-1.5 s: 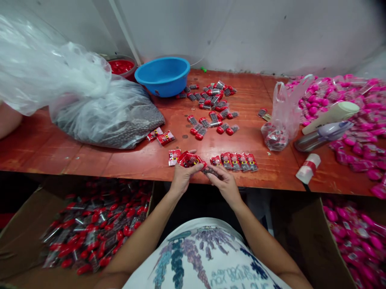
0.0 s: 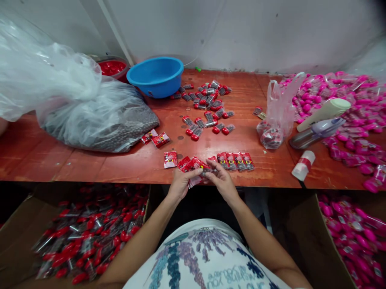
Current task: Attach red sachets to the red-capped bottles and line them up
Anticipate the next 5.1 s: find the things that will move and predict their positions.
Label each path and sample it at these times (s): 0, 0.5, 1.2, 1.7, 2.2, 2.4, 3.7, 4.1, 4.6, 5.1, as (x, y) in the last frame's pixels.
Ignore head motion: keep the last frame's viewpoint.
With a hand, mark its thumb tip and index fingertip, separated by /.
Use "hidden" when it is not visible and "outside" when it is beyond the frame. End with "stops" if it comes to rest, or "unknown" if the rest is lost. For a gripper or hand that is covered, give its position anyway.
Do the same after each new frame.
stack of red sachets: (189, 168) (190, 168) (173, 166) (176, 167) (183, 168) (183, 168) (181, 163) (181, 162) (186, 162) (188, 164)
red-capped bottle: (206, 169) (211, 163) stops
red-capped bottle: (196, 134) (196, 134) (191, 141) (189, 161) (199, 163) (199, 164) (196, 166) (197, 166) (201, 166) (204, 166)
left hand: (202, 170)/(198, 164) (198, 165)/(193, 158) (175, 155)/(173, 155) (177, 156)/(176, 157) (184, 158)/(181, 159) (183, 157)/(182, 158) (192, 162)/(187, 160) (197, 165)/(192, 162) (199, 166)/(194, 162) (201, 167)/(197, 164)
right hand: (206, 174)/(206, 162) (212, 165)/(213, 157) (195, 141)/(193, 140) (193, 165)/(190, 160) (200, 167)/(197, 161) (200, 169)/(196, 163) (200, 171)/(197, 161) (200, 171)/(202, 163) (205, 170)/(207, 164) (207, 169)/(211, 164)

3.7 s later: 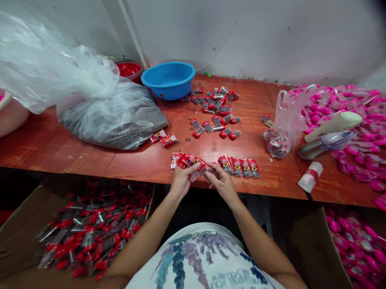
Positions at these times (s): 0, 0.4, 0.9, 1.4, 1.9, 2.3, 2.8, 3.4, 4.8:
stack of red sachets: (189, 165) (190, 163) (194, 164) (197, 165) (195, 164) (192, 167) (198, 174) (190, 168) (194, 168)
red-capped bottle: (204, 168) (206, 168) (209, 169) (212, 169) (210, 170) (208, 171) (237, 162) (239, 166) (239, 166)
red-capped bottle: (234, 135) (234, 135) (234, 135) (234, 135) (234, 135) (234, 135) (234, 135) (232, 138) (210, 167)
left hand: (201, 164)/(195, 161) (206, 167)/(201, 164) (207, 168)/(202, 164) (210, 169)/(205, 166) (208, 170)/(204, 166) (205, 170)/(201, 168) (204, 171)/(201, 167) (195, 164)/(191, 163) (197, 159)/(194, 159)
right hand: (207, 173)/(205, 164) (208, 174)/(209, 166) (212, 173)/(214, 168) (214, 172)/(218, 168) (212, 172)/(215, 168) (210, 177)/(210, 167) (238, 169)/(241, 160) (236, 137)/(231, 134) (206, 170)/(206, 166)

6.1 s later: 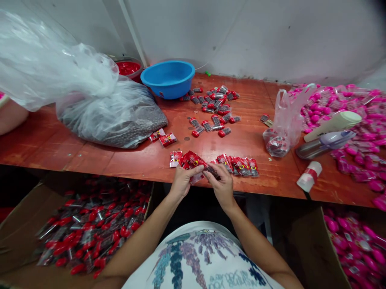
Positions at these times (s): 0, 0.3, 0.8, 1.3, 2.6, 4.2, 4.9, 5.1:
red-capped bottle: (210, 170) (212, 170) (208, 167) (214, 165) (207, 159) hidden hidden hidden
red-capped bottle: (224, 132) (224, 132) (224, 132) (224, 132) (224, 132) (211, 165) (208, 168) (207, 168)
left hand: (203, 167)/(197, 160) (205, 168)/(198, 155) (205, 166)/(200, 162) (209, 167)/(205, 162) (204, 161)/(200, 157) unknown
right hand: (207, 173)/(206, 163) (207, 173)/(206, 164) (207, 175)/(208, 161) (213, 174)/(213, 164) (206, 164)/(202, 154) (211, 171)/(209, 159) (209, 174)/(207, 161) (209, 175)/(208, 163)

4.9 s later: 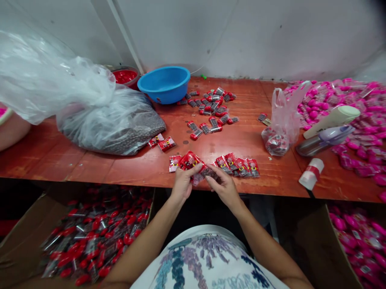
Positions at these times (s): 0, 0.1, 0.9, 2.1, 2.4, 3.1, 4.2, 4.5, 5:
stack of red sachets: (190, 164) (190, 163) (193, 164) (191, 168) (193, 166) (194, 166) (202, 174) (208, 168) (245, 192)
red-capped bottle: (207, 171) (206, 171) (208, 172) (208, 176) (208, 177) (208, 173) (216, 174) (216, 175) hidden
row of bottles in red sachets: (238, 165) (238, 165) (238, 165) (238, 165) (238, 165) (238, 165) (238, 165) (234, 163) (257, 186)
left hand: (203, 165)/(197, 163) (204, 167)/(198, 164) (207, 168)/(200, 167) (208, 177)/(199, 158) (209, 175)/(200, 161) (210, 172)/(205, 171) (215, 177)/(209, 175) (219, 175)/(205, 156) (251, 204)/(253, 184)
right hand: (208, 178)/(205, 165) (208, 178)/(206, 167) (210, 178)/(208, 170) (213, 181)/(212, 176) (212, 182)/(212, 176) (213, 178)/(214, 173) (222, 183)/(222, 173) (238, 164)/(247, 152) (254, 189)/(258, 173)

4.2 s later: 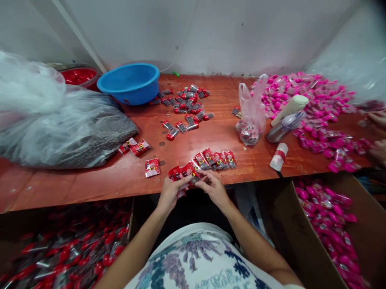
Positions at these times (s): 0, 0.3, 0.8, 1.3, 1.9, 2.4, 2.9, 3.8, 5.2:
stack of red sachets: (179, 175) (187, 168) (223, 185) (238, 199) (173, 173) (147, 176) (155, 171) (164, 184) (168, 179)
row of bottles in red sachets: (215, 160) (211, 159) (233, 177) hidden hidden hidden hidden hidden hidden
bunch of red-capped bottles: (188, 104) (188, 104) (188, 104) (188, 104) (188, 104) (182, 105) (187, 121) (190, 134) (190, 134)
red-capped bottle: hidden hidden hidden hidden hidden hidden hidden (172, 154) (200, 170)
left hand: (192, 176)/(187, 175) (198, 173)/(184, 155) (230, 195)/(230, 176) (252, 207)/(244, 187) (180, 168)/(176, 163) (151, 168)/(150, 169) (160, 164)/(158, 166) (172, 177)/(171, 173) (170, 171)/(168, 169)
right hand: (200, 180)/(200, 170) (215, 159)/(223, 146) (231, 181)/(234, 165) (266, 203)/(262, 198) (183, 168)/(178, 165) (177, 112)/(182, 102) (175, 120)/(177, 110) (175, 177)/(171, 169) (199, 171)/(200, 162)

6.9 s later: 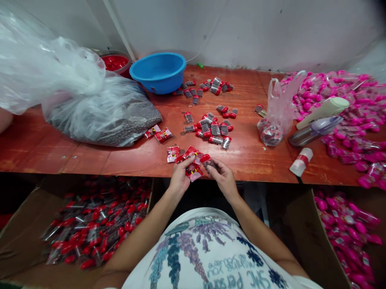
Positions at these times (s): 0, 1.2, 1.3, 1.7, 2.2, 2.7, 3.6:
stack of red sachets: (192, 164) (191, 163) (191, 162) (194, 165) (199, 169) (202, 168) (191, 161)
red-capped bottle: (209, 161) (207, 166) (208, 165) (210, 166) (210, 164) (242, 156) (246, 154)
left hand: (197, 158)/(193, 154) (203, 163)/(198, 160) (204, 163)/(198, 159) (207, 166)/(202, 162) (212, 169)/(209, 164) (209, 166)/(206, 155) (195, 158)/(195, 154)
right hand: (209, 167)/(208, 159) (207, 171)/(206, 163) (207, 170)/(206, 163) (209, 168)/(208, 162) (210, 172)/(209, 160) (241, 160)/(244, 153) (225, 146)/(223, 141)

